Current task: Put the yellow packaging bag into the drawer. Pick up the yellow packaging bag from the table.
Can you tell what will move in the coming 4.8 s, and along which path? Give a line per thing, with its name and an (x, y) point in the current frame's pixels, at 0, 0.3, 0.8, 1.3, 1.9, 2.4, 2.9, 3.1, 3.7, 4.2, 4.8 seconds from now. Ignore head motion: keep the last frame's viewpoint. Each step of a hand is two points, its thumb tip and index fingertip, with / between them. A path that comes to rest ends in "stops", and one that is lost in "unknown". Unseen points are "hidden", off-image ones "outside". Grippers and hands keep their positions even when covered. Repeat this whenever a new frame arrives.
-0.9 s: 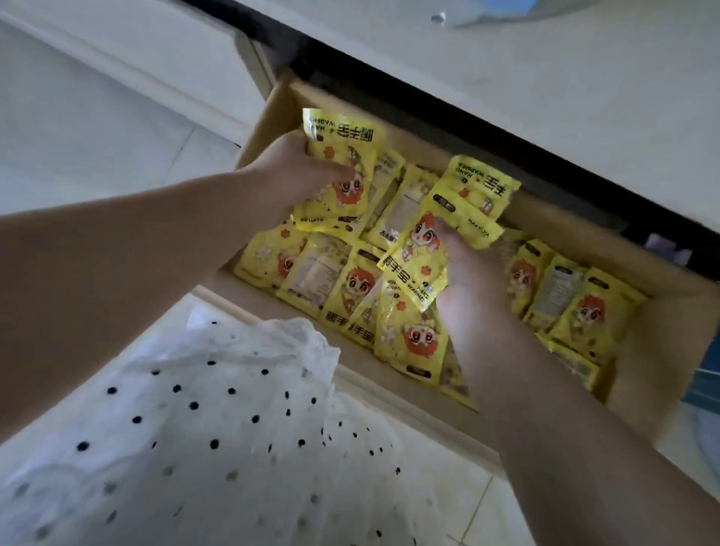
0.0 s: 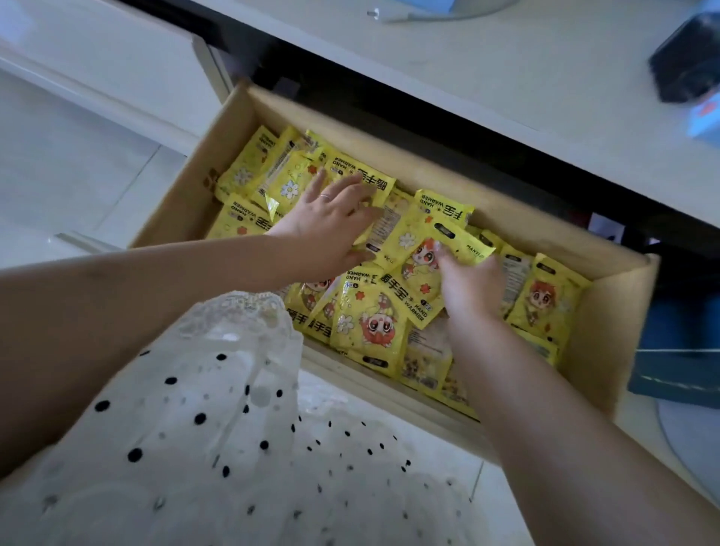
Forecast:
bunch of yellow hand-warmer packets: (425, 253) (436, 253) (455, 256) (447, 249) stops
left hand: (375, 255)/(385, 205) (408, 280)/(430, 229) (428, 294)/(438, 238) (353, 264)/(346, 243) unknown
right hand: (441, 236)/(477, 256) (450, 229)/(489, 237) (485, 245)/(526, 240) (371, 225)/(434, 175) unknown

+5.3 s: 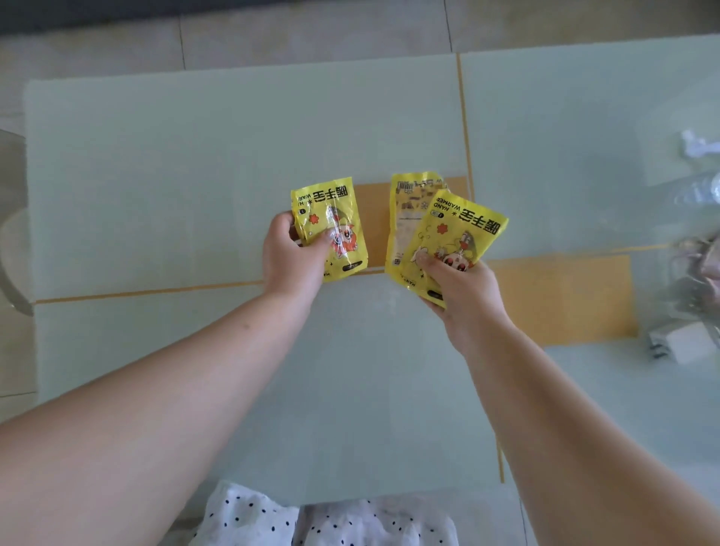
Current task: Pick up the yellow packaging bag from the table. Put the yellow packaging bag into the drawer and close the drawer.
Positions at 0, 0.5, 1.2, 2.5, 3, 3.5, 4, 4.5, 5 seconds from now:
yellow hand-warmer packet: (332, 229) (354, 463) outside outside outside outside outside stops
bunch of yellow hand-warmer packets: (444, 240) outside outside outside outside outside outside outside outside
left hand: (332, 228)/(315, 220) (354, 417)/(347, 387) outside outside outside outside outside outside outside
right hand: (417, 253)/(429, 243) (442, 530)/(464, 527) outside outside outside outside outside outside outside

